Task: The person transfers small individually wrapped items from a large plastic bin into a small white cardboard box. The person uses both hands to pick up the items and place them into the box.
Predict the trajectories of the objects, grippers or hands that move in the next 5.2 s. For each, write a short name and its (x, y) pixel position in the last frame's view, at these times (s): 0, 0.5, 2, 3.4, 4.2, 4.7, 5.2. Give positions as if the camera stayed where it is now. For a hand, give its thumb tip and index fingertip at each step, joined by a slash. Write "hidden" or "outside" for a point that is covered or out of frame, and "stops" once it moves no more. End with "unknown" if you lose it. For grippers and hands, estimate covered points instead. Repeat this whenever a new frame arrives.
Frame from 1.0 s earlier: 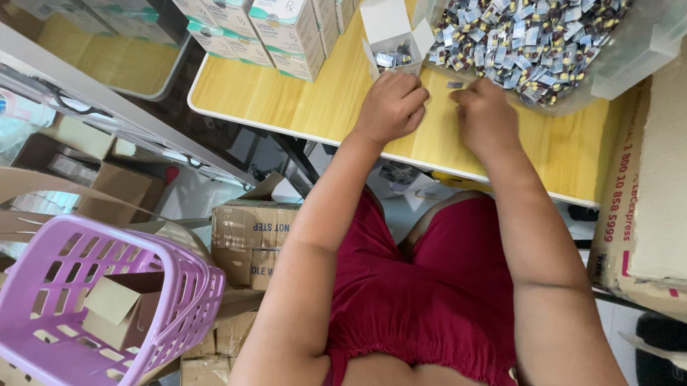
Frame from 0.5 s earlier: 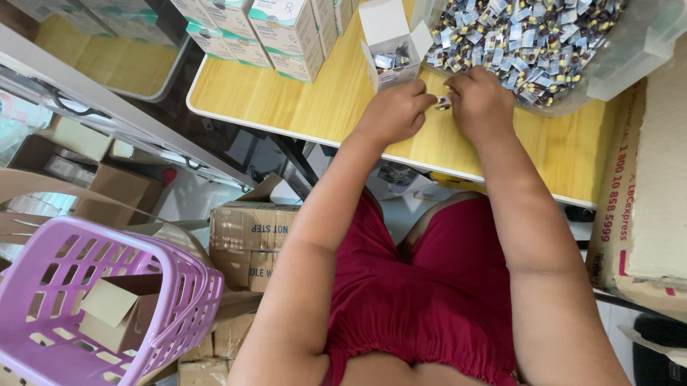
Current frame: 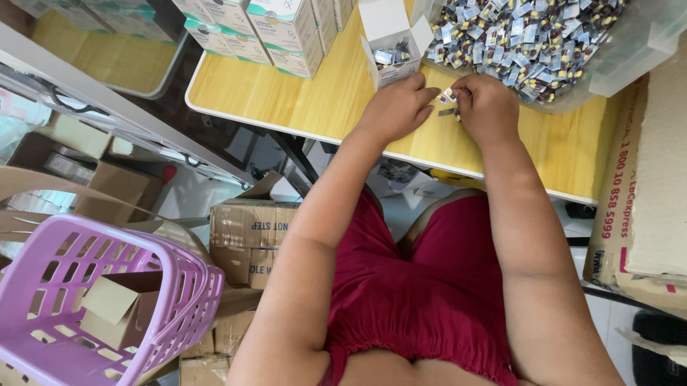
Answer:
small foil-wrapped capsule: (448, 95) (432, 80) hidden hidden hidden hidden hidden
left hand: (429, 108)/(436, 94) (427, 84)/(424, 78) (428, 111)/(431, 107) (411, 71)/(408, 64) (448, 78)/(456, 50) (441, 77)/(452, 61) (445, 78)/(456, 62)
right hand: (455, 91)/(456, 88) (454, 96)/(455, 91) (460, 63)/(463, 58) (451, 39)/(456, 35) (464, 62)/(466, 46) (465, 62)/(469, 48) (470, 52)/(473, 44)

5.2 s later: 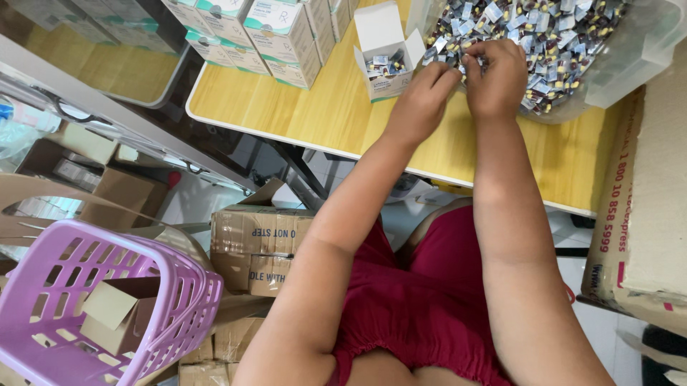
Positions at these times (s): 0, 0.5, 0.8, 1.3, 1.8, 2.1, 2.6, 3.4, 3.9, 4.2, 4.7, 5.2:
small foil-wrapped capsule: hidden hidden hidden (467, 67) (460, 73) (452, 66) (437, 42) hidden hidden hidden hidden hidden
left hand: (443, 87)/(453, 73) (408, 72)/(410, 71) (446, 105)/(454, 93) (438, 92)/(449, 76) (434, 91)/(439, 79) (441, 94)/(439, 84) (439, 95)/(441, 87) (401, 63)/(400, 58) (435, 94)/(442, 84) (426, 99)/(426, 75) (424, 100)/(430, 93) (424, 96)/(428, 90)
right hand: (468, 62)/(471, 54) (462, 58)/(468, 48) (459, 50)/(460, 42) (462, 68)/(462, 52) (454, 79)/(456, 70) (459, 70)/(457, 62) (444, 51)/(442, 44) (437, 84)/(442, 60) (461, 56)/(458, 52) (420, 59)/(423, 56) (442, 74)/(431, 60) (442, 62)/(440, 56)

